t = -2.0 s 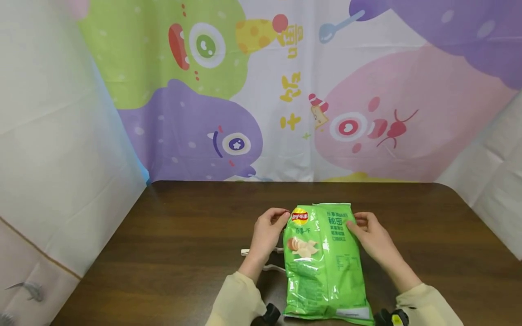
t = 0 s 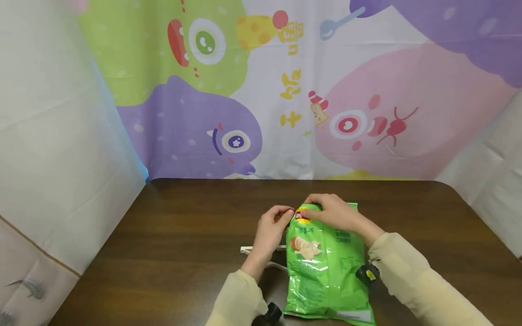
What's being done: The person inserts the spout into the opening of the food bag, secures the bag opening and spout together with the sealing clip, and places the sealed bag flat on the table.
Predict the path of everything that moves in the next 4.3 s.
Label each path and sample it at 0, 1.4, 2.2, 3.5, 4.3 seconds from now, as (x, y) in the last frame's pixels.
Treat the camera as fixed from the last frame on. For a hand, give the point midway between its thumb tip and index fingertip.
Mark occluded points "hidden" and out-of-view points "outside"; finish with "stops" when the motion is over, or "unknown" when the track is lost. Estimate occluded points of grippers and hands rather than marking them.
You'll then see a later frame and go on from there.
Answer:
left hand: (289, 208) (288, 209) (294, 212) (279, 217) (269, 227)

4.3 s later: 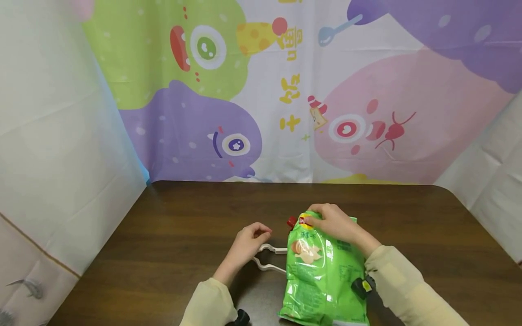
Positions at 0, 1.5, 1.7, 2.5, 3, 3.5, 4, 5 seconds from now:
green chip bag: (325, 270) (325, 269) (325, 269) (324, 269) (324, 269) (325, 268) (322, 267) (315, 269)
white sealing clip: (268, 258) (265, 251) (263, 247) (258, 237) (258, 231) (264, 224) (275, 226) (281, 226)
red-capped spout: (292, 222) (292, 222) (292, 222) (291, 223) (291, 223) (292, 222) (288, 222) (281, 221)
left hand: (268, 230) (255, 245) (253, 242) (247, 243) (246, 235) (251, 230) (262, 233) (269, 234)

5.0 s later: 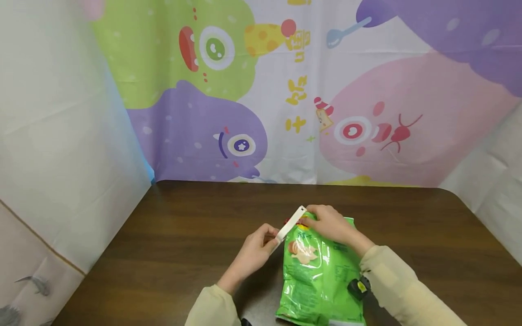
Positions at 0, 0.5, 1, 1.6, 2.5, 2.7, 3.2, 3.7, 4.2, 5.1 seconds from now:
left hand: (274, 235) (278, 233) (279, 233) (278, 228) stops
right hand: (296, 218) (292, 218) (293, 220) (292, 222) (291, 224) (290, 224) (295, 211) (297, 208) stops

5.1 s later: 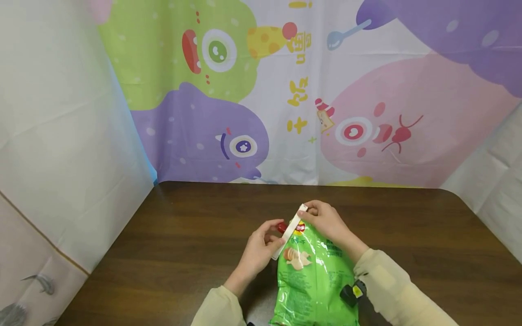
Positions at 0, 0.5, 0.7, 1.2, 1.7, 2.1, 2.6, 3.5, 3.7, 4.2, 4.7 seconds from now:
right hand: (297, 207) (298, 205) (299, 205) (296, 208) (296, 209) (296, 210) (297, 212) (308, 214) (317, 215) (328, 216) (325, 225)

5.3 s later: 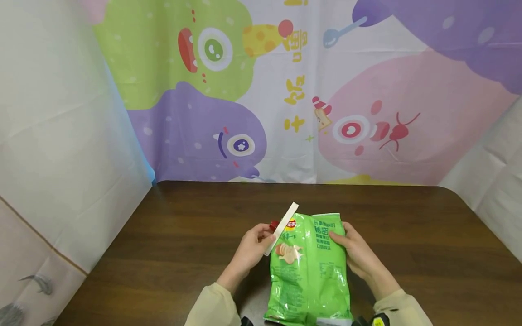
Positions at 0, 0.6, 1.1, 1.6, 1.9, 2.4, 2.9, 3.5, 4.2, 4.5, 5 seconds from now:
green chip bag: (309, 269) (309, 269) (311, 266) (309, 263) (307, 261) (306, 260) (310, 253) (303, 248) (301, 228) stops
white sealing clip: (281, 228) (281, 228) (284, 224) (283, 220) (280, 218) (280, 217) (278, 217) (275, 211) (274, 196) (273, 195) (274, 200)
red-capped spout: (274, 225) (274, 225) (277, 221) (275, 216) (273, 215) (273, 213) (271, 215) (268, 208) (269, 193) (268, 192) (270, 198)
left hand: (272, 230) (272, 229) (280, 240) (276, 239) (274, 236) (274, 233) (275, 239) (271, 237) (268, 220) (267, 218) (267, 223)
right hand: (323, 225) (325, 225) (328, 222) (328, 220) (323, 228) (322, 232) (323, 226) (317, 230) (319, 213) stops

